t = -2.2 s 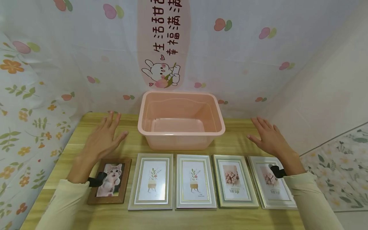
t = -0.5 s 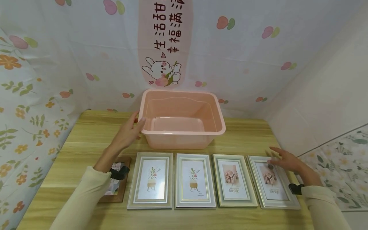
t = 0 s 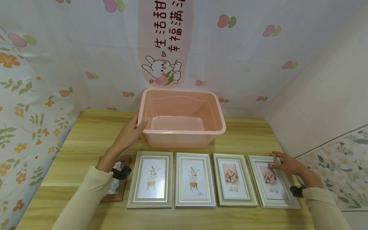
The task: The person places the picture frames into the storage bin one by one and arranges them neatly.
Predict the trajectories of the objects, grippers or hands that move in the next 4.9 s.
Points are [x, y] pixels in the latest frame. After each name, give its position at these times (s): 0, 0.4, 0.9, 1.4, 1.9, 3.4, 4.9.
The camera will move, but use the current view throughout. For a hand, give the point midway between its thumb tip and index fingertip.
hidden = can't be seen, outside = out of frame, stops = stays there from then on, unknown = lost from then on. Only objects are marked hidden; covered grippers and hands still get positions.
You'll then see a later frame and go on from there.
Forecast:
silver-white picture frame with pink bouquet print and round sticker: [273, 181] [273, 181] [273, 181] [276, 180] [276, 179] [270, 145] [261, 101]
right hand: [274, 160] [277, 161] [280, 161] [279, 157] [283, 156] [290, 124] [291, 89]

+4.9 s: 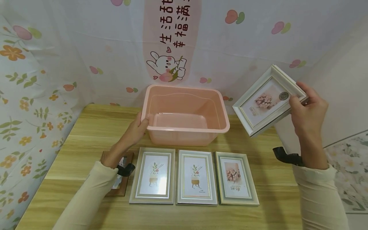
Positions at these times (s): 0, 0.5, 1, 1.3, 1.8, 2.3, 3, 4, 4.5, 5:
silver-white picture frame with pink bouquet print and round sticker: [269, 100] [264, 93] [256, 89] [249, 87] [238, 89] [229, 93] [222, 101] [216, 106] [214, 108] [211, 109]
right hand: [299, 89] [295, 81] [286, 77] [279, 76] [265, 78] [254, 83] [242, 92] [230, 96] [226, 99] [219, 104]

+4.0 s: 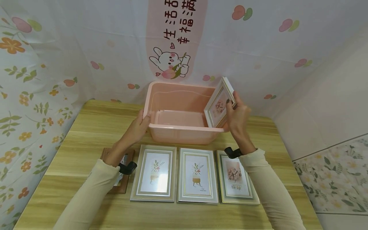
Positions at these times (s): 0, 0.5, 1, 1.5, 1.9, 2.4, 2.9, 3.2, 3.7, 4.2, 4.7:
silver-white picture frame with pink bouquet print and round sticker: [220, 104] [217, 107] [214, 108] [213, 110] [214, 110] stops
right hand: [234, 95] [229, 98] [223, 103] [225, 102] [225, 103] [221, 103] [235, 109] [241, 120] [240, 135] [239, 150] [237, 158]

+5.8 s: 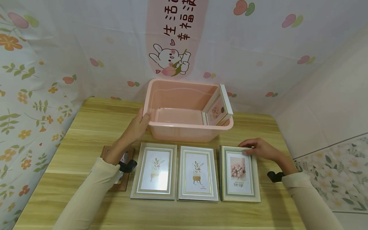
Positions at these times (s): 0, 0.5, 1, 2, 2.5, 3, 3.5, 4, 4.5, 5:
gold and green picture frame with pink bouquet print: [240, 173] [242, 174] [243, 171] [244, 133] [244, 110] [240, 96] [230, 92] [223, 94] [220, 96] [217, 99]
right hand: [243, 150] [249, 151] [251, 147] [270, 113] [275, 96] [270, 85] [258, 82] [246, 85] [240, 88] [234, 90]

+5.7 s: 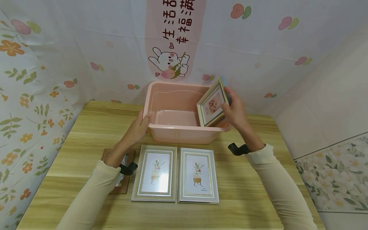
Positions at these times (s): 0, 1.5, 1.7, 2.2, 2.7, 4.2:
right hand: [227, 95] [218, 101] [217, 102] [217, 101] [215, 102] [235, 116]

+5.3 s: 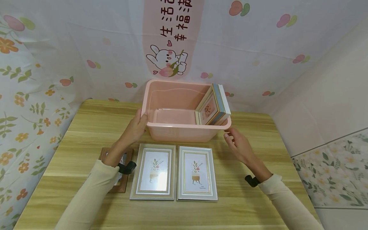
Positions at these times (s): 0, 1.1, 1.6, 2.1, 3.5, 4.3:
right hand: [226, 132] [206, 152] [205, 152] [205, 151] [208, 153] [209, 149]

